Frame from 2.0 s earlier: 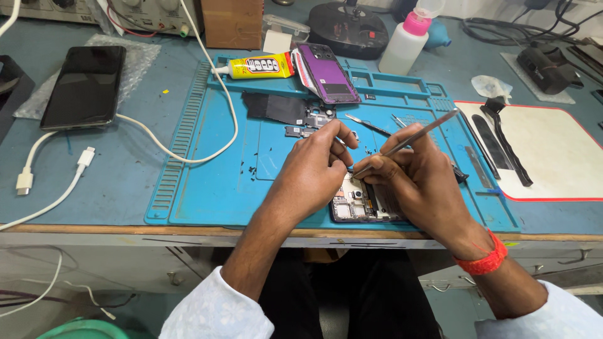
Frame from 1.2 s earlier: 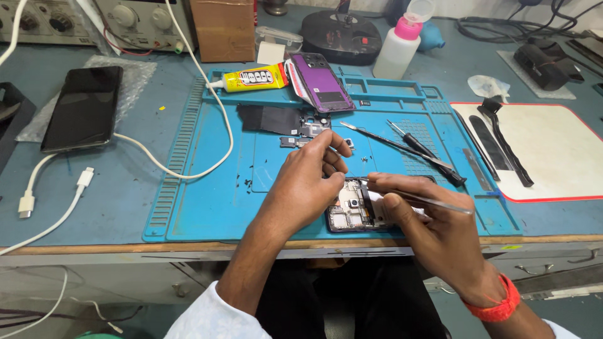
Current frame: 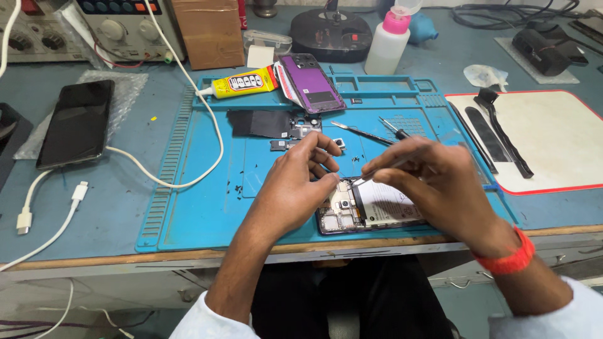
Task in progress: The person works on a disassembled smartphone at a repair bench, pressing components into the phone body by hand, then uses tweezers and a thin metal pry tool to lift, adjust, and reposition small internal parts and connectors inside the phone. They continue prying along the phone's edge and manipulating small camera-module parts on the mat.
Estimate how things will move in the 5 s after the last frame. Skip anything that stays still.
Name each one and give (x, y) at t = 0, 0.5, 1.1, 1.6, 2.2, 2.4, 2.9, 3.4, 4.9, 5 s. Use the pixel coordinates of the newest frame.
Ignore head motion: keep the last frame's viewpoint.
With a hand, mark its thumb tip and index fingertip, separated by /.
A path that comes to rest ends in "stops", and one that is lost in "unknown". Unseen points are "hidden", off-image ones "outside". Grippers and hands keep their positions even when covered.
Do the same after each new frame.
metal tweezers: (405, 162) (388, 146) (386, 148) (379, 149) (375, 147) (375, 146) (373, 144) (367, 147) (391, 146) (393, 148)
right hand: (381, 175)/(381, 163) (373, 162)/(376, 149) (368, 167)/(373, 155) (363, 169)/(367, 158) (359, 168)/(364, 159) (359, 168)/(364, 156) (355, 168)/(361, 157) (350, 170)/(354, 154) (368, 167)/(375, 150) (371, 168)/(377, 152)

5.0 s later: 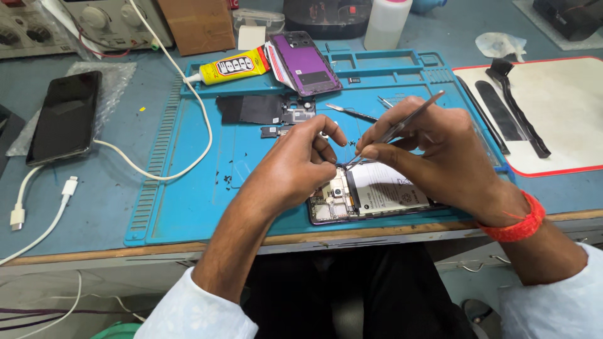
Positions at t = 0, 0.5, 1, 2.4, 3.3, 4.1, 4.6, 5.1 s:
metal tweezers: (394, 130) (410, 139) (383, 133) (387, 126) (399, 129) (395, 135) (419, 135) (441, 196)
left hand: (332, 170)/(340, 145) (324, 168)/(333, 141) (326, 173)/(335, 141) (336, 169)/(344, 141) (326, 165)/(337, 132) (326, 162)/(334, 132) (324, 177)/(335, 144) (330, 185)/(333, 138)
right hand: (370, 153)/(377, 135) (384, 155)/(395, 137) (365, 151)/(372, 138) (367, 144)/(374, 128) (376, 146)/(385, 127) (371, 150)/(380, 133) (393, 149)/(409, 127) (404, 197)/(420, 189)

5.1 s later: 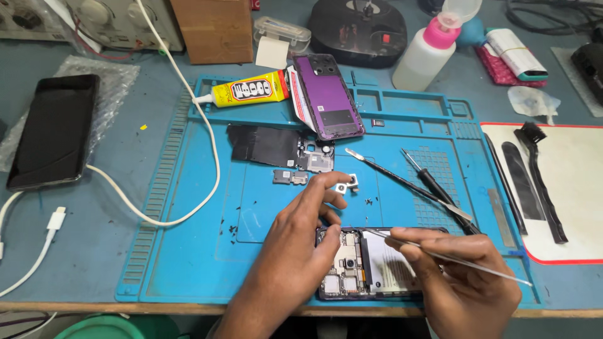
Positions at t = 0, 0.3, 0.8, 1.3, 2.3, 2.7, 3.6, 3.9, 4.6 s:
metal tweezers: (447, 257) (437, 271) (441, 279) (440, 279) (433, 274) (436, 275) (436, 271) stops
left hand: (336, 230)/(345, 181) (337, 235)/(349, 182) (337, 242)/(352, 194) (338, 242)/(352, 196) (332, 234)/(351, 193) (336, 235)/(351, 195) (347, 237)/(351, 192) stops
right hand: (408, 249)/(426, 246) (402, 260)/(420, 257) (405, 262)/(420, 259) (402, 265)/(417, 260) (397, 263)/(410, 262) (401, 262)/(416, 260) (401, 260)/(414, 258) stops

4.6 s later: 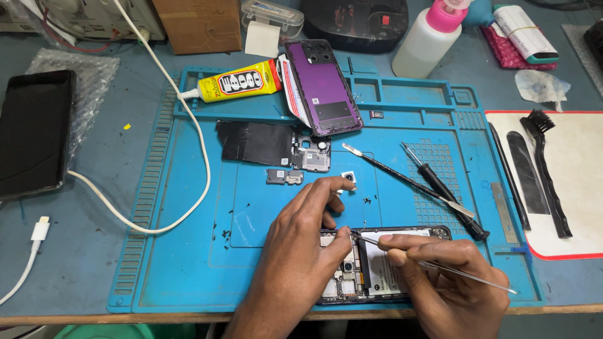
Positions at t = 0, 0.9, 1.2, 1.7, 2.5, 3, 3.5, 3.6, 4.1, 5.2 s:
metal tweezers: (436, 265) (430, 257) (426, 252) (430, 241) (436, 227) (433, 229) (432, 230) (433, 229) (431, 228) (430, 235)
left hand: (346, 233)/(348, 185) (351, 235)/(353, 189) (347, 231)/(350, 189) (346, 225)/(347, 184) (346, 298)/(341, 218) (352, 298)/(340, 226) (353, 300)/(343, 227) (352, 300)/(343, 228) (352, 298)/(341, 226) (350, 300)/(337, 228)
right hand: (397, 253)/(412, 252) (393, 248)/(407, 243) (391, 245)/(404, 241) (394, 234)/(411, 228) (399, 224)/(417, 219) (397, 225)/(415, 222) (396, 226)/(411, 222) (396, 225)/(411, 222) (394, 225)/(412, 219) (393, 230)/(408, 223)

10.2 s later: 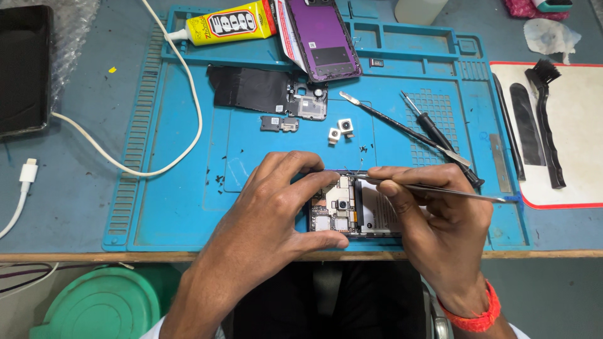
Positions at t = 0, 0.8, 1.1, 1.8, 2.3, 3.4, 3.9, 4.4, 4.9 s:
metal tweezers: (430, 188) (442, 195) (487, 209) (433, 189) (421, 188) (426, 189) (420, 189) (419, 188) (430, 189)
left hand: (345, 252)/(334, 178) (347, 250)/(333, 161) (347, 249)/(332, 160) (350, 256)/(334, 139) (324, 176)/(324, 135) (334, 175)/(332, 133) stops
right hand: (388, 183)/(400, 176) (402, 185)/(419, 180) (431, 187)/(461, 181) (389, 183)/(402, 170) (383, 184)/(391, 173) (384, 183)/(399, 173) (381, 185)/(393, 175) (382, 185)/(394, 174) (385, 184)/(399, 174)

